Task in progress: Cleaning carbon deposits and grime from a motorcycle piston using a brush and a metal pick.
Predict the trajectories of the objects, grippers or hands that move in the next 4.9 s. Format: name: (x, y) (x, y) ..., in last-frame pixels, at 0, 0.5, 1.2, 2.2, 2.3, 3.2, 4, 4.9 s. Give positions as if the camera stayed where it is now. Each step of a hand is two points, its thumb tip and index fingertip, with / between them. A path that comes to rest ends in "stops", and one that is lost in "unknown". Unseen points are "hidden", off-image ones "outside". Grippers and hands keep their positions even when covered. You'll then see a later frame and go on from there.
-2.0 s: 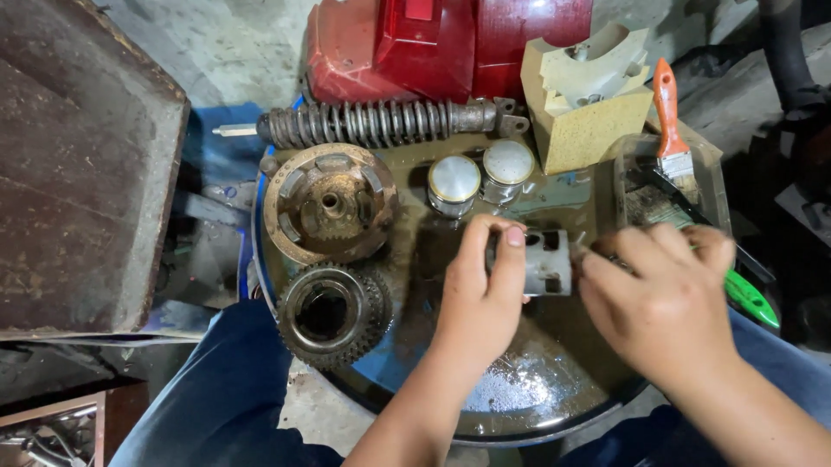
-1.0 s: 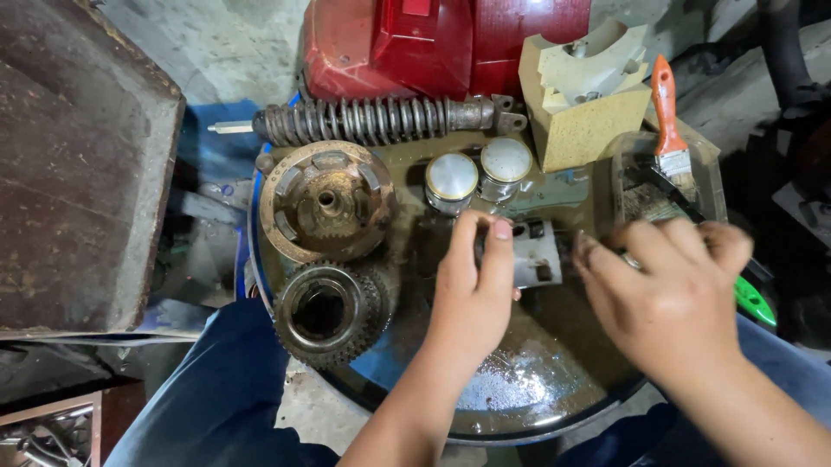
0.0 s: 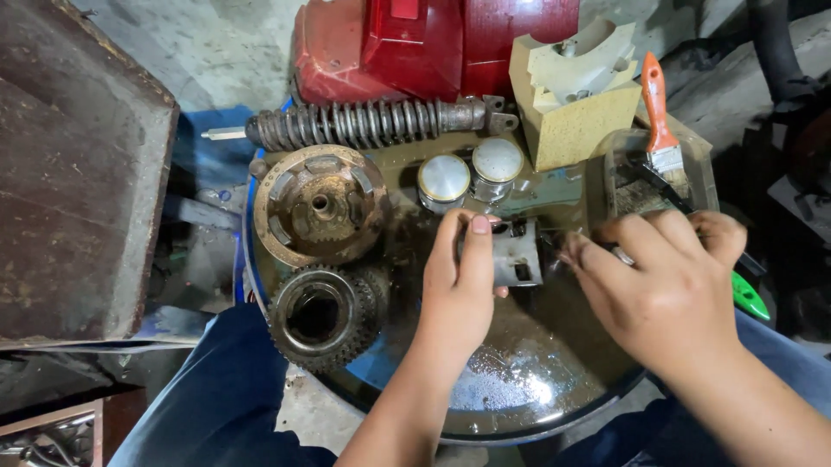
grimy metal piston with slotted skirt: (506, 254) (513, 257) (504, 248) (504, 253) (504, 259) (503, 266) (488, 266) (489, 263)
small black-handled wire brush: (571, 246) (565, 248) (578, 235) (586, 242) (587, 245) (573, 262) (696, 233) (603, 246)
left hand: (480, 221)/(492, 239) (488, 225)/(503, 242) (474, 219)/(492, 234) (476, 229)/(494, 225) (479, 229)/(498, 231) (477, 239)/(493, 235) (438, 221)/(475, 230) (444, 219)/(479, 231)
right hand: (567, 237)/(579, 254) (562, 252)/(561, 256) (583, 228)/(590, 237) (587, 260)/(590, 261) (590, 263)/(586, 261) (576, 275)/(570, 272) (701, 241)/(701, 228) (624, 259)/(623, 241)

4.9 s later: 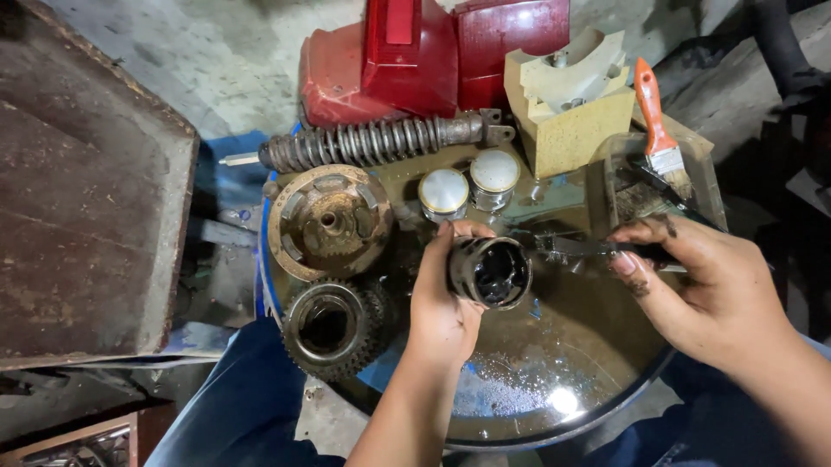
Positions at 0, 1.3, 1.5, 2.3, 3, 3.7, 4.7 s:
grimy metal piston with slotted skirt: (490, 270) (499, 261) (503, 263) (522, 276) (521, 278) (517, 275) (498, 269)
small black-handled wire brush: (600, 249) (588, 264) (588, 264) (577, 268) (575, 269) (584, 274) (589, 270)
left hand: (445, 230)/(478, 240) (475, 227)/(495, 242) (478, 233)/(499, 241) (505, 242)/(519, 250) (504, 243)/(518, 250) (496, 240)/(512, 249) (472, 234)/(494, 244)
right hand: (622, 261)/(620, 243) (599, 299)/(574, 266) (600, 291)/(596, 274) (590, 298)/(575, 267) (590, 300)/(609, 299) (594, 308)/(612, 302) (609, 307)/(628, 295)

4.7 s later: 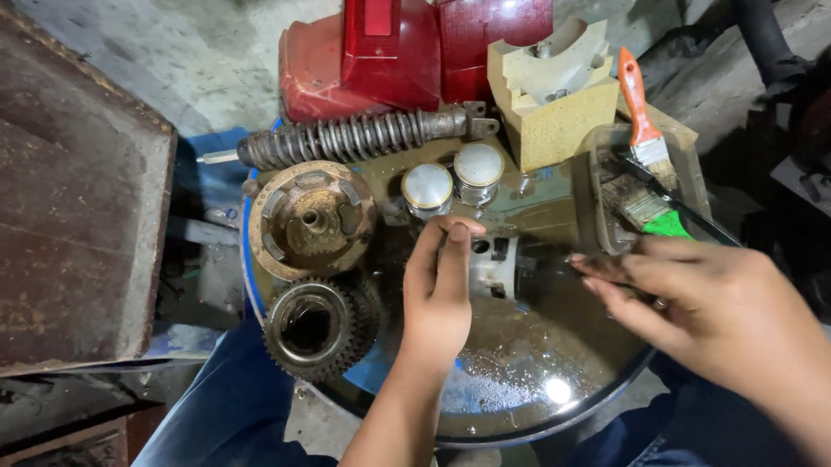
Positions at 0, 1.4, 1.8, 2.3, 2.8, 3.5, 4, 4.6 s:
grimy metal piston with slotted skirt: (484, 266) (479, 267) (494, 276) (485, 270) (511, 284) (493, 273) (509, 282) (483, 269)
small black-handled wire brush: (576, 265) (565, 273) (548, 281) (570, 274) (562, 280) (572, 277) (556, 289) (568, 274)
left hand: (457, 231)/(480, 240) (452, 231)/(474, 241) (469, 236)/(491, 250) (455, 233)/(483, 243) (487, 245)/(507, 256) (467, 236)/(489, 247) (484, 243)/(505, 255) (455, 231)/(481, 245)
right hand: (597, 303)/(616, 290) (582, 307)/(605, 304) (566, 309)/(575, 302) (588, 312)/(601, 298) (569, 306)/(585, 306) (592, 313)/(613, 302) (565, 311)/(580, 308) (582, 298)/(614, 304)

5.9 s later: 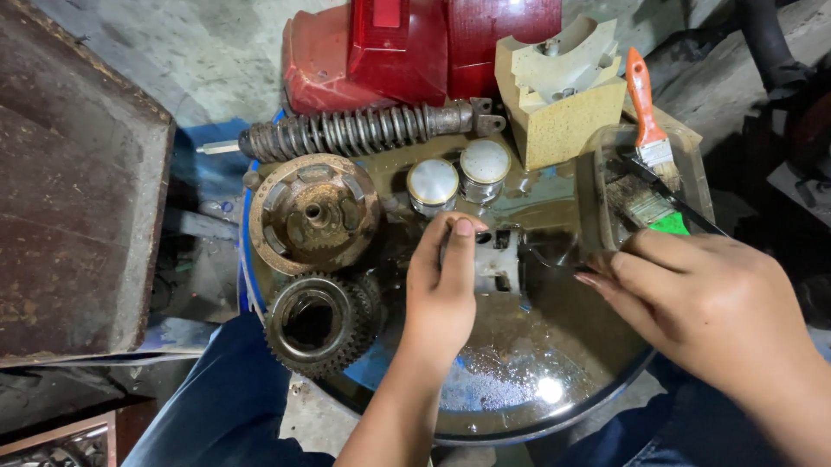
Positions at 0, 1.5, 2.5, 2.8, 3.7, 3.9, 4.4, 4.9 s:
grimy metal piston with slotted skirt: (488, 261) (506, 268) (484, 261) (506, 270) (499, 264) (494, 259) (511, 270) (510, 270)
small black-handled wire brush: (580, 263) (566, 271) (569, 267) (565, 275) (569, 269) (577, 263) (566, 271) (568, 269)
left hand: (461, 225)/(484, 238) (486, 233)/(499, 246) (458, 229)/(475, 238) (482, 233)/(498, 244) (476, 233)/(493, 242) (468, 227)/(487, 236) (495, 237)/(504, 246) (493, 238)/(503, 247)
right hand: (588, 277)/(621, 278) (557, 284)/(572, 273) (564, 282)/(591, 280) (557, 285)/(585, 287) (564, 283)/(600, 290) (574, 272)/(612, 282) (558, 284)/(580, 282) (563, 285)/(593, 286)

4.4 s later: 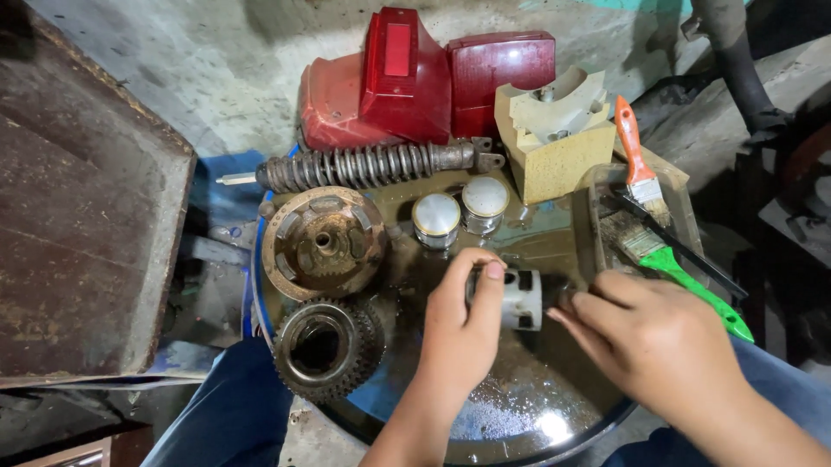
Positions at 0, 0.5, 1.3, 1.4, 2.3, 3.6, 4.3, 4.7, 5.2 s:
grimy metal piston with slotted skirt: (510, 298) (509, 298) (515, 300) (500, 292) (487, 289) (504, 301) (512, 302) (523, 312) (520, 311)
small black-handled wire brush: (562, 300) (564, 298) (565, 300) (573, 293) (586, 284) (583, 299) (573, 304) stops
left hand: (495, 267)/(503, 275) (493, 267)/(503, 276) (502, 269)/(508, 275) (484, 261)/(494, 268) (467, 258)/(477, 267) (482, 273)/(492, 272) (495, 277)/(499, 272) (509, 284)/(516, 281) (505, 285)/(511, 281)
right hand: (555, 313)/(576, 311) (560, 313)/(588, 315) (559, 315)/(583, 313) (568, 305)/(608, 313) (582, 312)/(608, 308) (587, 317)/(577, 308) (570, 317)/(577, 328) (572, 321)/(572, 328) (566, 326)/(574, 340)

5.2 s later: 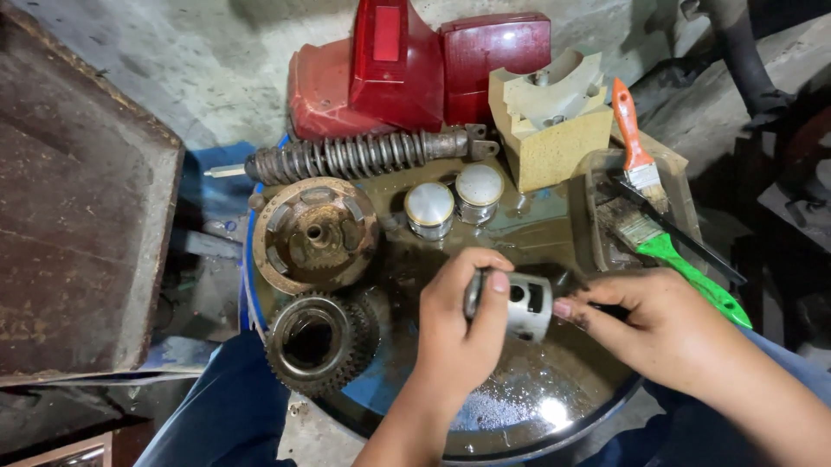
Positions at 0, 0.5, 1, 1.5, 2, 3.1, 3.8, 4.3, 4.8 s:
grimy metal piston with slotted skirt: (514, 302) (509, 300) (484, 289) (499, 294) (512, 303) (487, 294) (502, 302) (487, 297) (496, 300)
small black-handled wire brush: (566, 298) (567, 296) (578, 287) (574, 291) (568, 295) (575, 292) (563, 299) stops
left hand: (498, 276)/(505, 272) (492, 274)/(499, 269) (458, 262)/(475, 264) (480, 267)/(490, 266) (492, 275)/(502, 272) (460, 267)/(480, 268) (481, 277)/(497, 276) (461, 269)/(480, 267) (475, 274)/(492, 274)
right hand: (562, 317)/(570, 330) (569, 317)/(571, 319) (587, 305)/(579, 302) (583, 306)/(567, 298) (565, 311)/(585, 329) (586, 311)/(568, 298) (561, 318)/(569, 327) (575, 310)/(564, 306) (571, 313)/(565, 313)

